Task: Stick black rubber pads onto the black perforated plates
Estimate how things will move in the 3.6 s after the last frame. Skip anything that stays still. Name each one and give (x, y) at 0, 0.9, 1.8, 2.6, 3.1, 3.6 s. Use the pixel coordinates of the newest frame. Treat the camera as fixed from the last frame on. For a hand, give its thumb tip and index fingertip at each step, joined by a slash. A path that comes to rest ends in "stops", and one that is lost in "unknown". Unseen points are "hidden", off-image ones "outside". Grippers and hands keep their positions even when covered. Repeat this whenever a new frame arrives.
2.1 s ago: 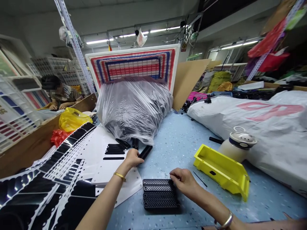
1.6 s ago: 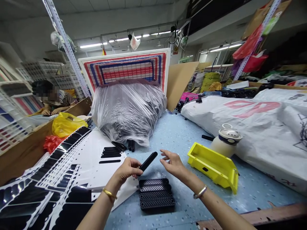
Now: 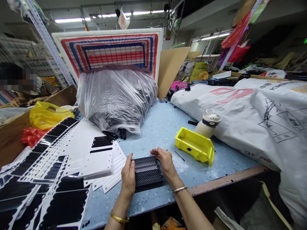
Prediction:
yellow plastic bin: (194, 146) (194, 146) (186, 148) (171, 141) stops
bunch of small silver metal rings: hidden hidden (189, 152) (172, 145) hidden hidden
left hand: (132, 161)/(132, 154) (130, 163)/(130, 156) (193, 153)/(190, 160) (169, 146)/(168, 150) (173, 151)/(170, 149) (171, 148)/(170, 147)
right hand: (158, 146)/(152, 151) (176, 150)/(175, 154) (200, 148)/(200, 151) (184, 139)/(181, 139) (182, 146)/(179, 142) (182, 149)/(181, 145)

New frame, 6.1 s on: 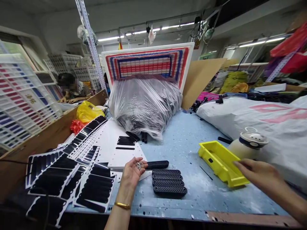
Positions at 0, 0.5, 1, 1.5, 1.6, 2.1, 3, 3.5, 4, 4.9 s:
black perforated plate: (157, 164) (154, 165) (162, 169) (166, 169) stops
bunch of small silver metal rings: (139, 166) (135, 167) (141, 177) (146, 177) (147, 178) (147, 180) (165, 174) (167, 172) stops
left hand: (137, 157)/(142, 159) (137, 159)/(139, 160) (143, 168)/(144, 170) (149, 171)/(148, 168) (150, 171)/(149, 169) (151, 173)/(150, 171) (167, 175)/(170, 173) (163, 163)/(162, 160) (169, 172)/(171, 168) (229, 159)/(235, 159)
right hand: (224, 164)/(226, 168) (162, 165)/(156, 163) (168, 167)/(164, 170) (184, 175)/(178, 174) (182, 175)/(177, 174) (184, 175)/(179, 176) (179, 180)/(176, 183) (180, 178)/(176, 179) (186, 180)/(182, 183) (201, 202)/(195, 201)

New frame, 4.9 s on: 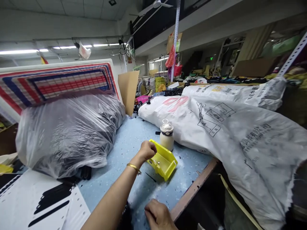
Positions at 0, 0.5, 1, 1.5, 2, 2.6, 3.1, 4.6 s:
left hand: (156, 154)/(157, 153) (145, 142)/(148, 138) (105, 176)/(107, 174) outside (99, 212)/(107, 209) (103, 208)/(111, 206) (100, 212)/(107, 210) (99, 215)/(104, 218)
right hand: (149, 213)/(144, 217) (148, 209)/(144, 213) (148, 171)/(146, 176) unknown

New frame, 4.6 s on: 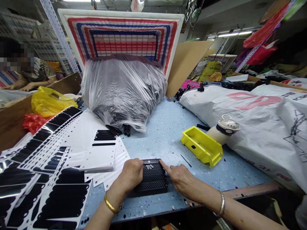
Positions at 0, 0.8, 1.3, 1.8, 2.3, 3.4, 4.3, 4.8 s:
left hand: (141, 166)/(143, 170) (141, 164)/(143, 169) (142, 164)/(144, 168) (142, 164)/(144, 168) (147, 163)/(146, 166) (131, 172)/(140, 163) (130, 172)/(138, 162) (132, 173)/(137, 161)
right hand: (175, 177)/(159, 161) (168, 164)/(158, 158) (168, 171)/(157, 159) (171, 171)/(159, 160) (166, 168)/(157, 161) stops

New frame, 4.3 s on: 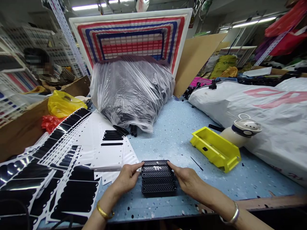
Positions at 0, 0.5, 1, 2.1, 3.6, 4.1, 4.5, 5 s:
left hand: (138, 173)/(145, 163) (140, 174)/(145, 162) (136, 173)/(145, 163) (132, 174)/(143, 164) (144, 179)/(152, 174) (144, 178)/(152, 174) (135, 176)/(146, 172) (128, 178)/(143, 169)
right hand: (175, 174)/(164, 162) (176, 173)/(164, 162) (175, 173)/(164, 162) (174, 172)/(164, 163) (186, 187)/(163, 169) (188, 185)/(168, 168) (186, 185)/(168, 168) (185, 185)/(167, 167)

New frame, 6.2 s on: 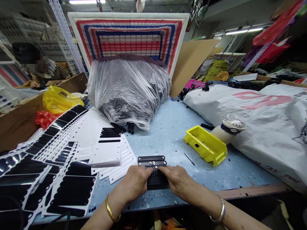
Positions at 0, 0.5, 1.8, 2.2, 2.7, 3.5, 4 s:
left hand: (144, 176)/(152, 175) (148, 169)/(153, 167) (140, 177)/(150, 172) (128, 179)/(141, 169) (132, 177)/(143, 170) (145, 173)/(151, 173) (145, 175)/(153, 173)
right hand: (170, 176)/(157, 172) (172, 180)/(154, 167) (185, 184)/(164, 168) (183, 185)/(164, 167) (183, 185)/(164, 167) (164, 172)/(154, 167) (167, 179)/(153, 170)

